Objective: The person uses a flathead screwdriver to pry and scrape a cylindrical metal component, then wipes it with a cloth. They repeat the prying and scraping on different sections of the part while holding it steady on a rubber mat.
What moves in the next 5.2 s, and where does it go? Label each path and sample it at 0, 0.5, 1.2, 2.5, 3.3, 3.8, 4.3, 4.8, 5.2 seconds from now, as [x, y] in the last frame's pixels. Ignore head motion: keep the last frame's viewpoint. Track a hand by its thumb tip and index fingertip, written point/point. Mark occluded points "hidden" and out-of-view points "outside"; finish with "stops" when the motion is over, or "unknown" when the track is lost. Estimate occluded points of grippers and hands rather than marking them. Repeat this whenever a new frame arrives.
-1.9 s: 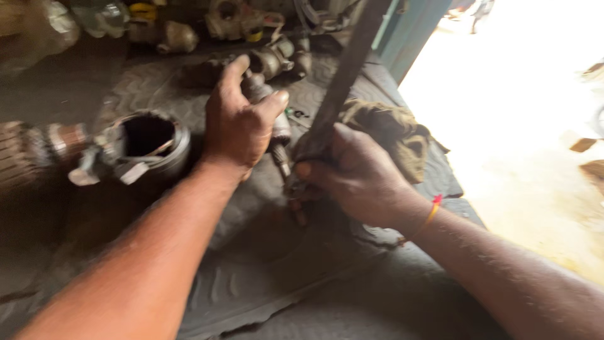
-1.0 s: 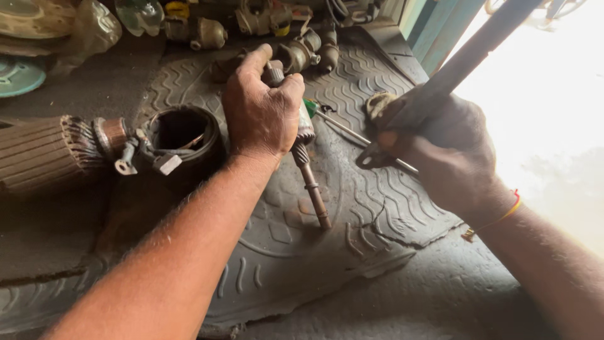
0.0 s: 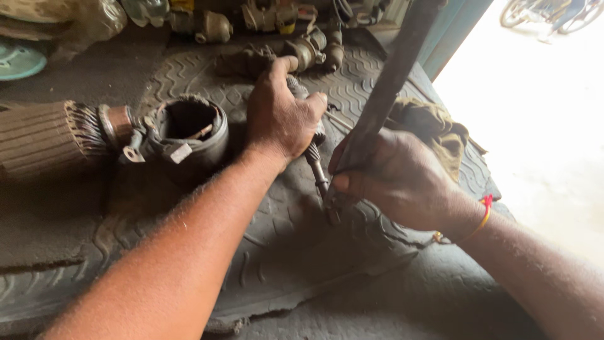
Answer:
small metal armature with shaft: [311, 142] [313, 144] [315, 141] [318, 138] [302, 123] [311, 129] [308, 144] [308, 137] [313, 140]
long flat hacksaw blade: [387, 90] [379, 86] [352, 88] [403, 83] [418, 76] [421, 78] [391, 88] [417, 84] [412, 85]
left hand: [322, 92]/[295, 56] [320, 98]/[297, 69] [321, 99]/[298, 69] [329, 97]/[296, 59] [305, 61]/[263, 15] [328, 102]/[284, 53] [327, 105]/[298, 60] [315, 96]/[300, 73] [327, 103]/[300, 68]
right hand: [343, 180]/[339, 171] [334, 165]/[332, 153] [329, 179]/[326, 166] [349, 155]/[345, 146] [362, 134]/[358, 121] [361, 146]/[357, 139] [341, 166]/[336, 160] [350, 161]/[350, 153] [338, 169]/[336, 156]

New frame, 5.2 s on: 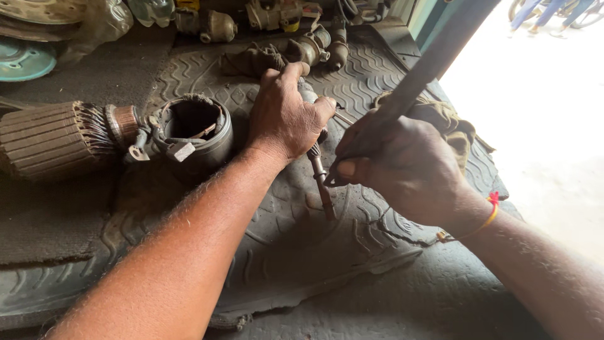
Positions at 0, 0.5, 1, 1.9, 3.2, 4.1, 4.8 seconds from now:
small metal armature with shaft: [316, 140] [318, 145] [321, 144] [320, 143] [314, 130] [310, 128] [309, 127]
long flat hacksaw blade: [415, 83] [393, 76] [398, 72] [401, 84] [435, 85] [433, 83] [416, 77]
left hand: [330, 103]/[302, 69] [326, 103]/[302, 63] [327, 104]/[305, 59] [328, 101]/[304, 56] [330, 90]/[307, 62] [322, 78]/[301, 58] [313, 76]/[297, 51]

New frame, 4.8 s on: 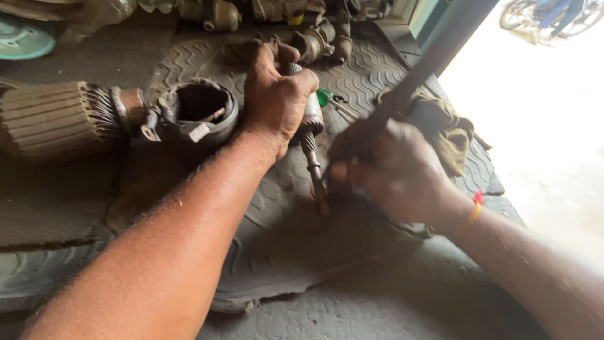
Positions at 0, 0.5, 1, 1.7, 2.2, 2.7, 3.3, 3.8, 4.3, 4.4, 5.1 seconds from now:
long flat hacksaw blade: [415, 80] [411, 83] [422, 88] [395, 77] [410, 77] [402, 79] [409, 78] [394, 80] [395, 85] [401, 83] [406, 74]
left hand: [314, 77]/[299, 53] [336, 74]/[301, 52] [309, 73]/[291, 51] [327, 73]/[299, 53] [308, 68]/[295, 49] [322, 66]/[301, 53] [312, 63]/[298, 45] [320, 68]/[296, 46] [319, 61]/[301, 49] [322, 67]/[298, 49] [302, 64]/[288, 48]
right hand: [335, 166]/[332, 154] [336, 160]/[334, 145] [340, 169]/[335, 157] [336, 165]/[336, 149] [331, 164]/[329, 147] [331, 156]/[330, 141] [340, 156]/[334, 143] [319, 163]/[316, 146] [337, 160]/[338, 147] [340, 158]/[341, 146] [339, 160]/[335, 147]

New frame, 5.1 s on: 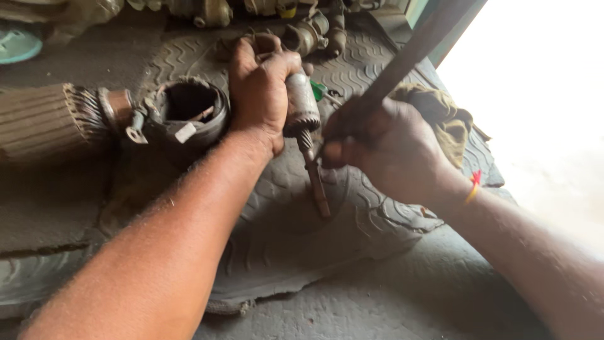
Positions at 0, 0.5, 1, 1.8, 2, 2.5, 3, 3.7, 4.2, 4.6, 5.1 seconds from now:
small metal armature with shaft: [302, 119] [305, 121] [301, 122] [303, 122] [307, 123] [303, 125] [304, 124] [308, 132] [291, 117] [298, 118] [301, 115]
long flat hacksaw blade: [398, 68] [428, 79] [394, 75] [374, 90] [402, 73] [398, 78] [413, 80] [467, 57] [461, 67] [439, 84] [389, 76]
left hand: [294, 61]/[279, 45] [302, 48]/[275, 42] [291, 60]/[274, 46] [308, 54]/[281, 44] [322, 64]/[287, 49] [294, 60]/[273, 40] [304, 55]/[274, 39] [338, 97]/[301, 63] [294, 72]/[277, 32] [309, 61]/[281, 36] [311, 63]/[286, 38]
right hand: [333, 157]/[329, 144] [337, 181]/[334, 169] [332, 154]/[324, 142] [329, 180]/[322, 162] [340, 149]/[336, 136] [332, 156]/[331, 143] [327, 170]/[321, 156] [381, 118]/[384, 102] [367, 122]/[368, 107] [337, 157]/[332, 154] [327, 151]/[323, 136]

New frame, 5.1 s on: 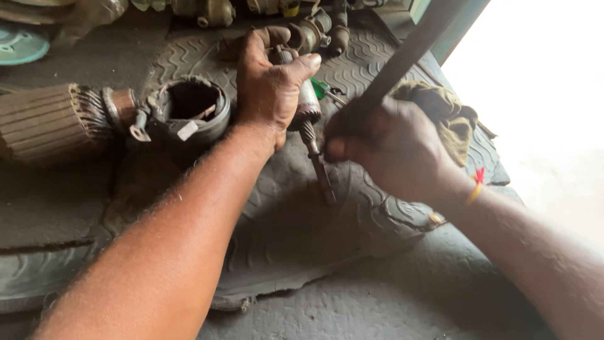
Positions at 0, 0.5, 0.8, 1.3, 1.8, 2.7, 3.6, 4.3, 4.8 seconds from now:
small metal armature with shaft: [306, 111] [307, 111] [306, 113] [307, 112] [303, 114] [304, 114] [297, 118] [300, 92] [297, 101]
long flat hacksaw blade: [394, 71] [382, 77] [392, 70] [400, 65] [416, 65] [390, 81] [337, 162] stops
dirty olive cloth: [442, 113] [442, 113] [442, 113] [442, 113] [442, 113] [442, 113] [421, 113] [399, 126] [389, 120]
left hand: [315, 58]/[290, 34] [316, 60]/[293, 38] [317, 61]/[292, 37] [316, 61]/[294, 39] [315, 59]/[287, 41] [304, 60]/[285, 38] [298, 60]/[283, 38] [278, 6]/outside [272, 8]/outside
right hand: [332, 148]/[327, 133] [328, 160]/[325, 145] [329, 155]/[326, 142] [339, 143]/[336, 135] [334, 162]/[330, 149] [336, 167]/[331, 152] [436, 112]/[440, 109] [468, 57]/[446, 57] [421, 94]/[373, 97]

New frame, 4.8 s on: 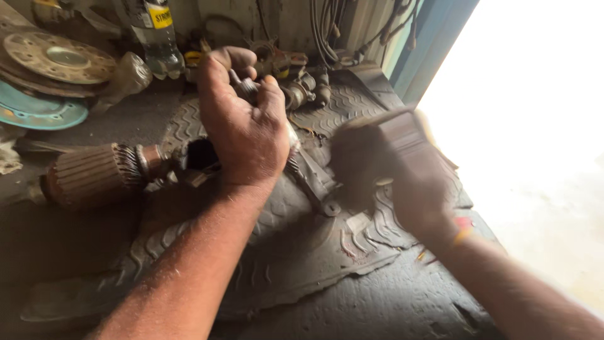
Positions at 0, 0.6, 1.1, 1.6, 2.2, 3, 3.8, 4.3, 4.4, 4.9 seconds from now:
small metal armature with shaft: [291, 146] [285, 139] [317, 139] [296, 146] [293, 149] [296, 165] [295, 183] [297, 176] [298, 177] [298, 183]
dirty olive cloth: [359, 161] [305, 199] [363, 156] [344, 172] [336, 185] [419, 148] [397, 145] [382, 142] stops
left hand: [269, 80]/[253, 65] [255, 69]/[237, 56] [286, 99]/[267, 90] [265, 110]/[258, 109] [262, 105]/[264, 111] [278, 124]/[264, 106] [282, 130]/[292, 116] [282, 125]/[290, 112] [281, 125]/[288, 112] [286, 125]/[296, 118]
right hand: [383, 139]/[349, 141] [308, 193]/[311, 169] [373, 143]/[381, 143] [349, 178]/[341, 146] [331, 185]/[324, 156] [453, 97]/[437, 93] [346, 171]/[359, 167] [339, 80]/[346, 77] [361, 62]/[378, 56] [356, 251]/[332, 229]

